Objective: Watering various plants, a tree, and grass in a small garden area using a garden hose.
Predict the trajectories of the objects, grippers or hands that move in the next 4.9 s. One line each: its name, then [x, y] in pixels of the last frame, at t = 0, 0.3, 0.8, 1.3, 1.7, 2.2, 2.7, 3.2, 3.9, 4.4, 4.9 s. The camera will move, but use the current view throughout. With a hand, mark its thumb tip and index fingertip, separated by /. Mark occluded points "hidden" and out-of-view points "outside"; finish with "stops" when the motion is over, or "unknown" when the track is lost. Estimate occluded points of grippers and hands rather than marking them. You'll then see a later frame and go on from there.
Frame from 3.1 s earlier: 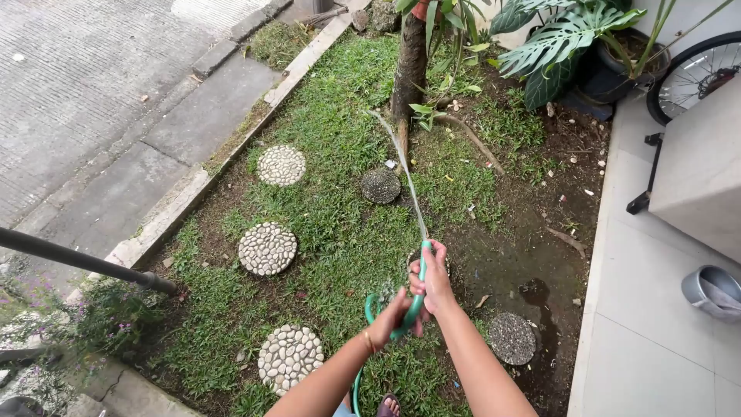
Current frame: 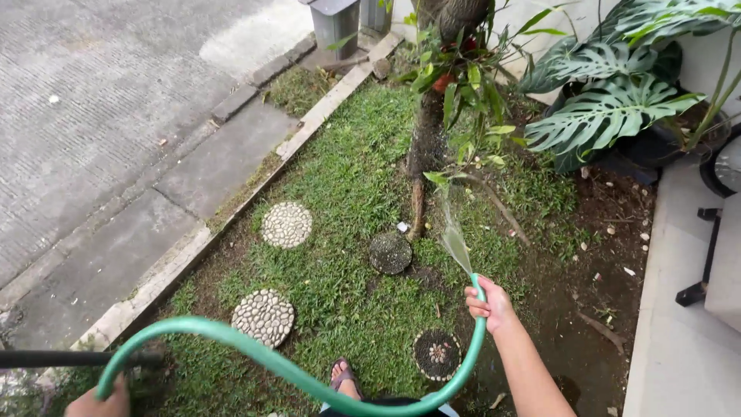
green garden hose: [313, 387] [341, 356] [347, 371] outside outside outside outside outside outside outside outside
left hand: [139, 372]/[141, 409] [214, 408]/outside outside outside outside outside outside outside outside outside outside
right hand: [479, 278]/[479, 279] [464, 252]/[463, 254] [417, 263]/[420, 265] [341, 385]/[340, 390] outside outside outside outside outside outside outside

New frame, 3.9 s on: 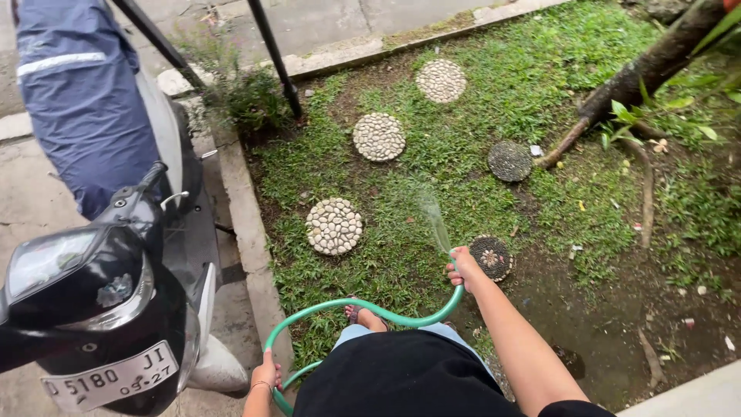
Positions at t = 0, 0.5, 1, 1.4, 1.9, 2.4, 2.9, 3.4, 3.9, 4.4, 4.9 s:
green garden hose: [370, 307] [429, 308] [455, 331] [465, 334] [465, 331] [459, 333] [485, 321] [509, 324] [543, 322] [518, 338] [533, 347]
left hand: [267, 346]/[281, 368] [322, 314]/[331, 339] [340, 349]/[353, 375] [352, 350]/[364, 377] [353, 344]/[365, 370] [343, 354]/[356, 380] [354, 344]/[363, 370] [365, 341]/[370, 370] [381, 334]/[383, 362] [378, 333]/[381, 362] [400, 314]/[398, 342]
right hand: [455, 253]/[451, 252] [530, 282]/[527, 284] [550, 285]/[548, 288] [558, 287]/[554, 289] [540, 289]/[537, 289] [558, 280]/[553, 280] [620, 283]/[616, 283] [671, 297]/[669, 296] [740, 307]/[740, 302] [671, 323]/[669, 317] [686, 356]/[683, 355]

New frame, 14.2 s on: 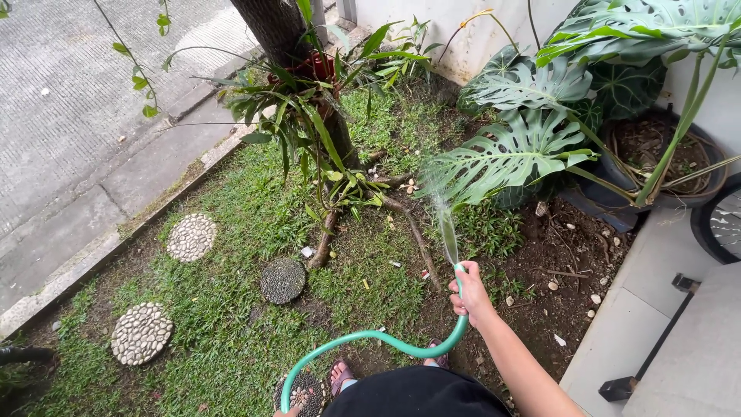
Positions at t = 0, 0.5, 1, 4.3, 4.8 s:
green garden hose: [376, 335] [383, 334] [383, 334] [612, 263] [573, 282]
right hand: [459, 271]/[457, 266] [471, 272]/[468, 267] [477, 270]/[475, 274] [726, 177]/[717, 174] [694, 197]/[689, 198]

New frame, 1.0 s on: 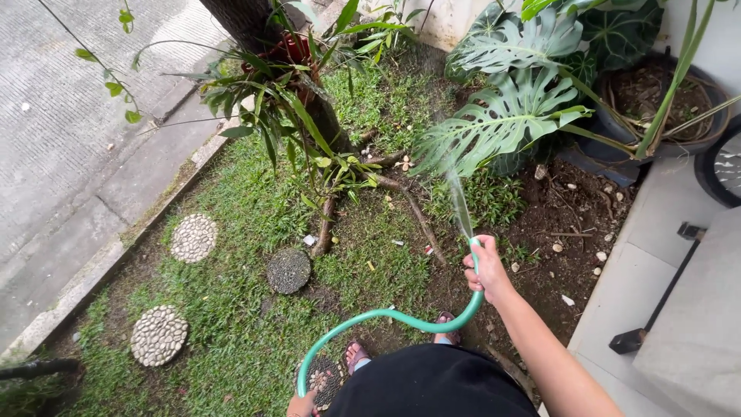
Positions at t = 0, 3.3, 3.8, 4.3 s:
green garden hose: [388, 313] [613, 221] [575, 243] [582, 254]
right hand: [475, 241]/[473, 246] [730, 118]/[722, 116] [697, 144]/[692, 145] [707, 147]/[702, 150]

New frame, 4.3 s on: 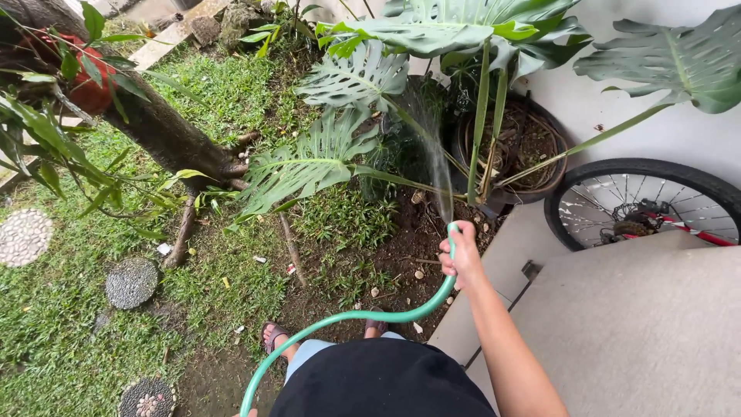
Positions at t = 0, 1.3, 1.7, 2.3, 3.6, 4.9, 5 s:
green garden hose: [359, 314] [342, 305] [338, 311] [336, 315] [336, 312] [339, 310] [346, 305]
right hand: [452, 229]/[449, 230] [429, 218]/[426, 210] [419, 226]/[417, 220] [414, 230]/[411, 229] [414, 227]/[412, 227] [426, 220]/[424, 221] [436, 216]/[434, 215]

